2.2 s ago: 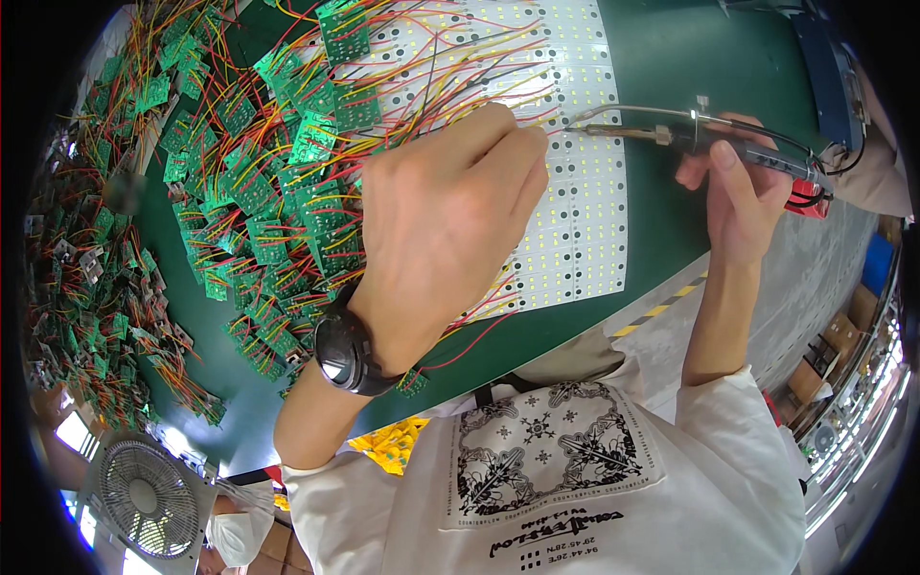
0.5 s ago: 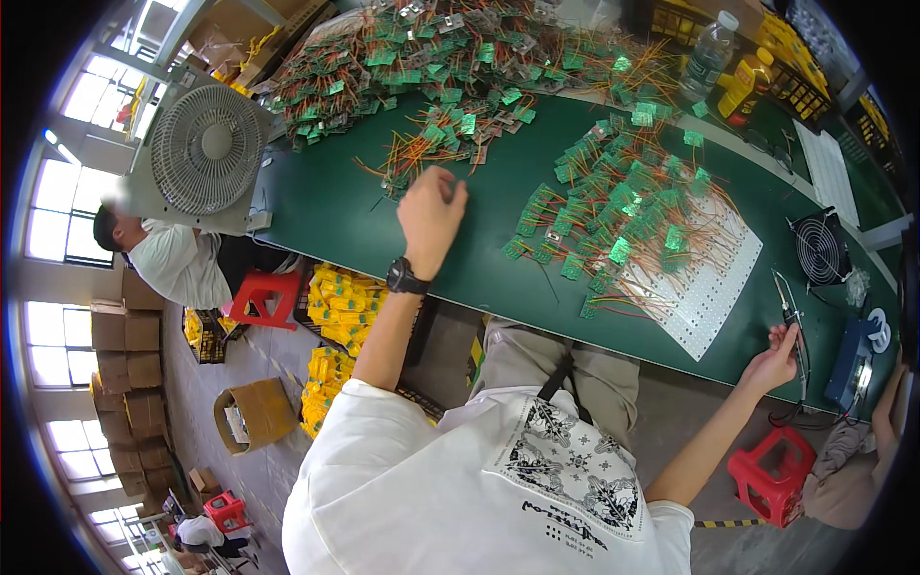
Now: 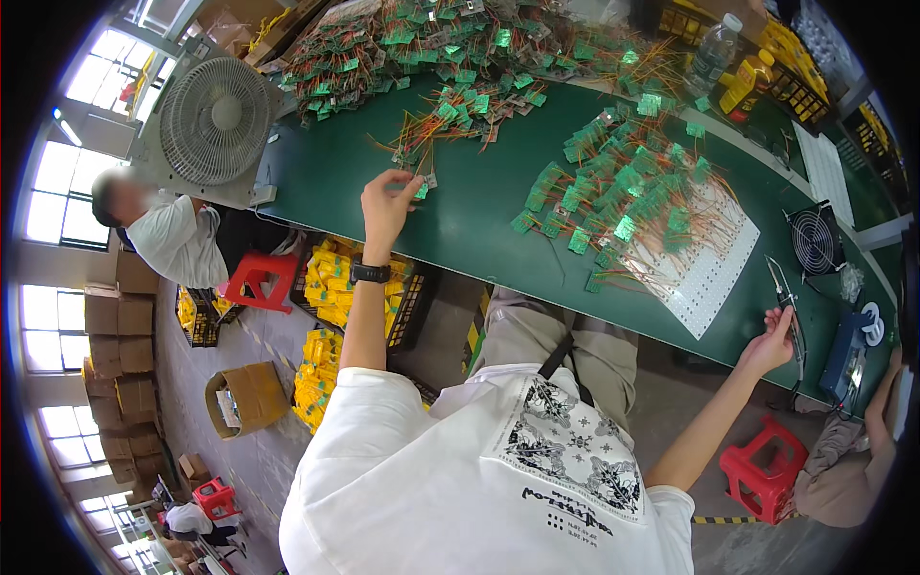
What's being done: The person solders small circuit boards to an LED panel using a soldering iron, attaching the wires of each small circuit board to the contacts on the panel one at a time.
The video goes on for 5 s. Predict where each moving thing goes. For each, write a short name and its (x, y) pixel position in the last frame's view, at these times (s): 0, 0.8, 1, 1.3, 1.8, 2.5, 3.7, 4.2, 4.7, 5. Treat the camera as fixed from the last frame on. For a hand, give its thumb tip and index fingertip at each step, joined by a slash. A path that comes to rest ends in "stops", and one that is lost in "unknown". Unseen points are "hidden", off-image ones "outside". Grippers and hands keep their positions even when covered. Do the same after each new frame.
soldering iron with solder feeder: (786, 302) (784, 301) (785, 307) (779, 310) (762, 312) (760, 311) (775, 313) (760, 312) stops
small green circuit board with wires: (425, 187) (683, 233) (693, 234) (673, 210) stops
left hand: (420, 180)/(412, 178) (649, 224)/(657, 221) (692, 265)/(693, 261) (697, 257)/(698, 255) (697, 257)/(706, 256) (696, 256)/(706, 252) (705, 278)/(707, 271) (701, 261)/(706, 257) stops
right hand: (789, 310)/(787, 306) (787, 309)/(788, 307) (789, 313)/(789, 311) (784, 314)/(786, 310) (768, 314)/(771, 307) (768, 314)/(770, 305) (784, 315)/(780, 305) (768, 314)/(769, 308) stops

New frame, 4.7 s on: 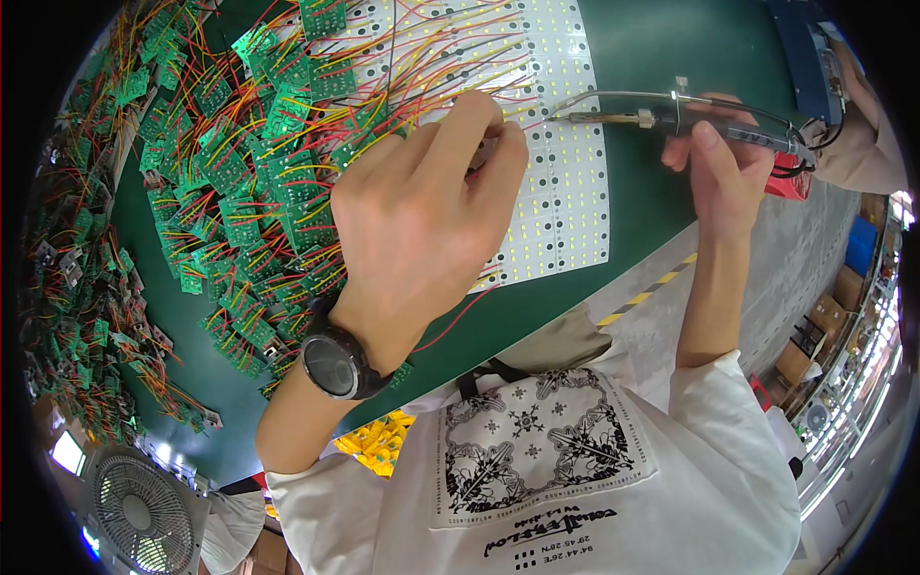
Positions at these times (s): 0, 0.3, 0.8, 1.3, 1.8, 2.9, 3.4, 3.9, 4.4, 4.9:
soldering iron with solder feeder: (680, 122) (680, 122) (681, 121) (683, 119) (697, 105) (676, 61) (676, 66) (689, 81) (684, 99) (672, 121)
small green circuit board with wires: (211, 418) (211, 418) (211, 418) (211, 418) (211, 418) (214, 427) (243, 438) (256, 395) (287, 315) (369, 172)
left hand: (490, 146)/(500, 138) (488, 147)/(499, 139) (490, 148)/(499, 136) (490, 150)/(499, 139) (493, 148)/(499, 139) (211, 422)/(207, 428) (227, 442)/(229, 426) (387, 332)/(384, 301) (506, 185)/(506, 170) (491, 179)/(496, 158)
right hand: (701, 125)/(694, 96) (699, 125)/(691, 96) (702, 125)/(694, 91) (700, 127)/(692, 92) (717, 116)/(705, 86) (701, 72)/(689, 52) (704, 77)/(691, 59) (709, 91)/(698, 73) (704, 109)/(695, 84) (693, 123)/(686, 95)

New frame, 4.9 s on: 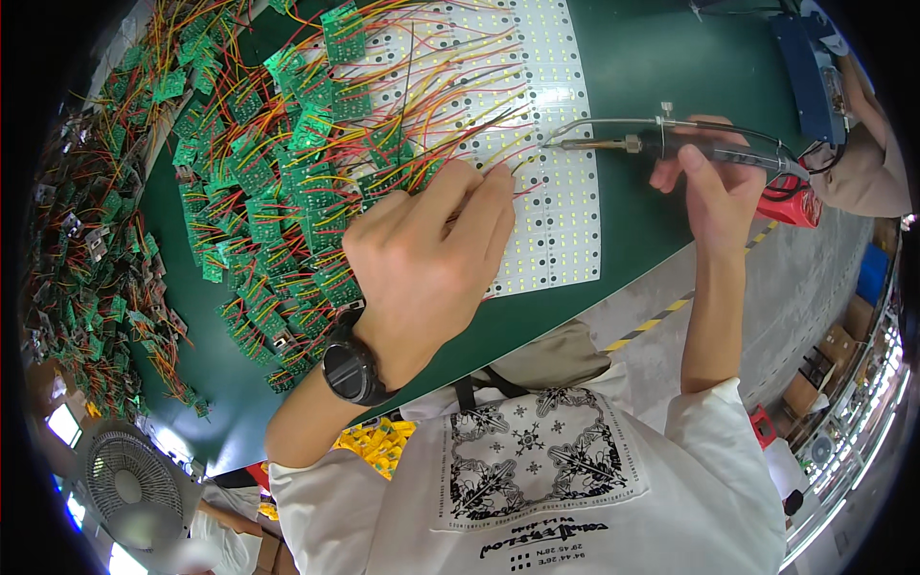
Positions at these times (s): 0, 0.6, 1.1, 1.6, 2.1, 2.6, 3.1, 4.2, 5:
soldering iron with solder feeder: (666, 145) (668, 146) (678, 141) (689, 124) (676, 137) (673, 150) (670, 154) (672, 155) (712, 87)
left hand: (492, 197)/(496, 178) (486, 201)/(494, 180) (483, 201)/(492, 178) (529, 218)/(523, 207) (494, 214)/(500, 198) (532, 247)/(560, 221) (488, 207)/(497, 182) (494, 190)/(501, 179) (421, 280)/(352, 214)
right hand: (685, 147)/(681, 120) (685, 149)/(682, 122) (698, 146)/(690, 116) (711, 127)/(690, 110) (697, 139)/(684, 116) (694, 150)/(684, 123) (691, 154)/(683, 127) (691, 158)/(682, 128) (728, 105)/(720, 90)

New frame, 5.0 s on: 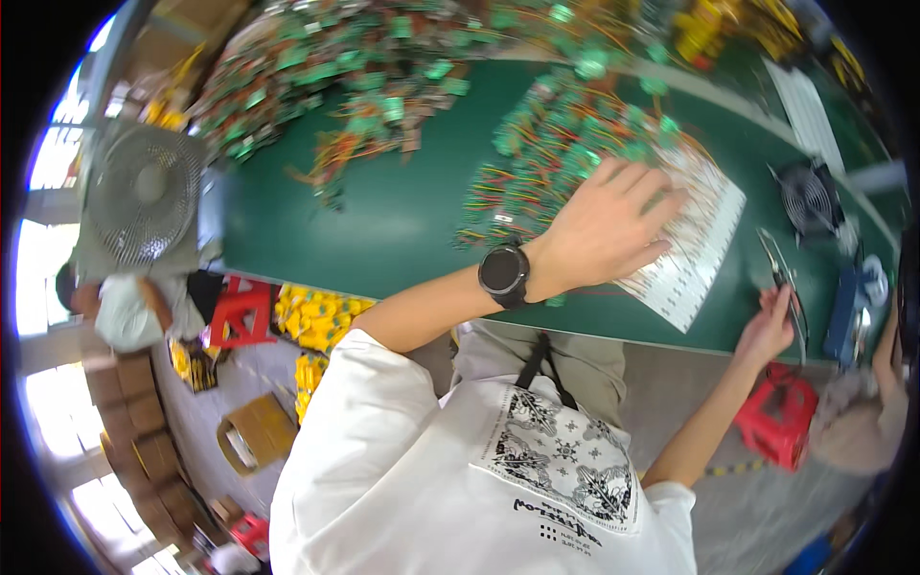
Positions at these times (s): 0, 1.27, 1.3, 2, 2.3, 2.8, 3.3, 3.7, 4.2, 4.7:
small green circuit board with wires: hidden (378, 209) (380, 208) (354, 227) (364, 229) (416, 263) (507, 67) hidden hidden hidden
small green circuit board with wires: hidden hidden hidden (411, 173) (411, 173) (411, 173) (411, 173) (411, 173) (411, 173) (406, 219)
left hand: (659, 242)/(680, 196) (387, 208)/(379, 202) (388, 206)/(377, 201) (338, 210)/(348, 197) (344, 212)/(359, 192) (392, 249)/(406, 222) (512, 46)/(510, 42) (540, 17)/(537, 11) (422, 125)/(396, 133) (407, 207)/(395, 196)

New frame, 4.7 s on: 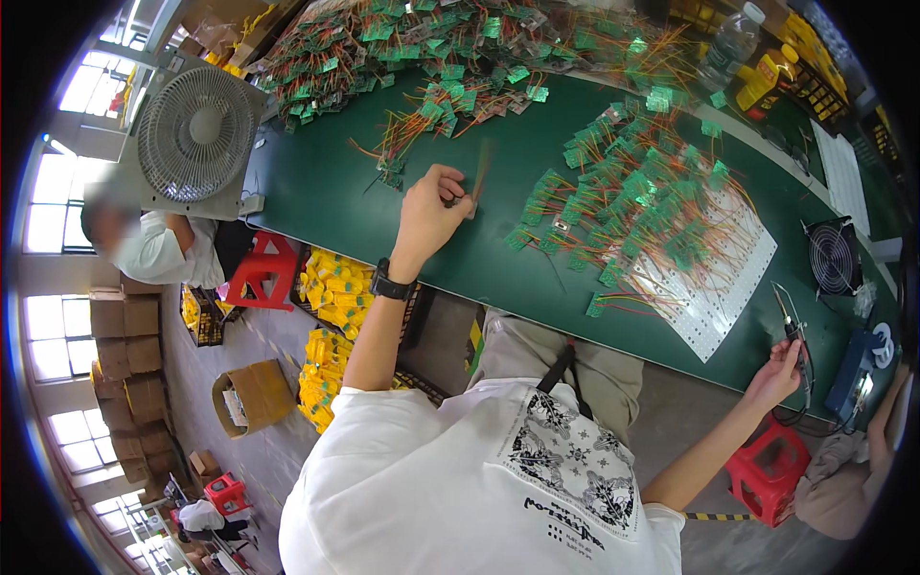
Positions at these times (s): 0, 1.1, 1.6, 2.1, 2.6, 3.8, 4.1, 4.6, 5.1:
soldering iron with solder feeder: (793, 332) (799, 333) (798, 337) (791, 335) (789, 340) (761, 341) (761, 340) (762, 340) (777, 339)
small green circuit board with wires: (467, 207) (437, 223) (465, 224) hidden hidden hidden hidden hidden hidden
left hand: (470, 197)/(460, 183) (436, 203)/(441, 194) (465, 203)/(465, 202) (693, 260)/(705, 253) (695, 288)/(705, 285) (698, 291)/(715, 285) (708, 290)/(716, 289) (703, 290)/(716, 290) (716, 304)/(720, 300)
right hand: (798, 345)/(797, 334) (801, 346)/(800, 335) (802, 350)/(801, 340) (796, 345)/(797, 337) (793, 346)/(795, 338) (770, 347)/(777, 336) (770, 348)/(776, 336) (769, 347)/(776, 335) (787, 345)/(784, 334)

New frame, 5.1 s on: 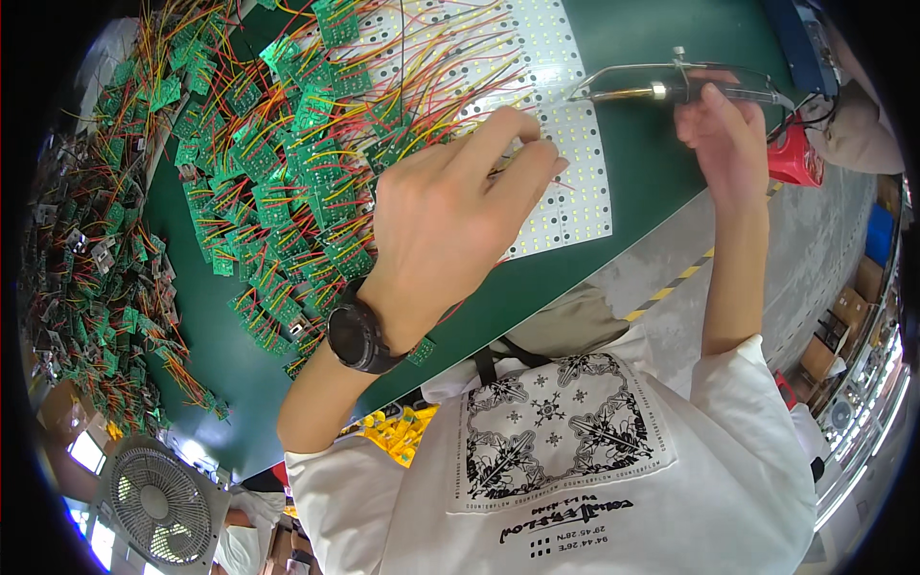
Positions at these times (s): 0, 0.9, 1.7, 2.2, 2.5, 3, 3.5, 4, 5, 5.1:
soldering iron with solder feeder: (684, 91) (668, 126) (663, 125) (663, 129) (663, 128) (662, 128) (679, 115) (717, 66) (700, 54) (696, 53)
left hand: (541, 168)/(539, 160) (508, 168)/(530, 146) (506, 162)/(520, 144) (502, 173)/(520, 145) (502, 168)/(524, 146) (504, 174)/(519, 147) (506, 177)/(522, 146) (510, 181)/(523, 148) outside outside
right hand: (711, 90)/(688, 73) (689, 124)/(683, 95) (686, 127)/(679, 96) (684, 133)/(679, 100) (684, 133)/(681, 100) (683, 133)/(680, 100) (702, 116)/(690, 86) (728, 80)/(722, 65) (721, 66)/(711, 54) (718, 67)/(708, 55)

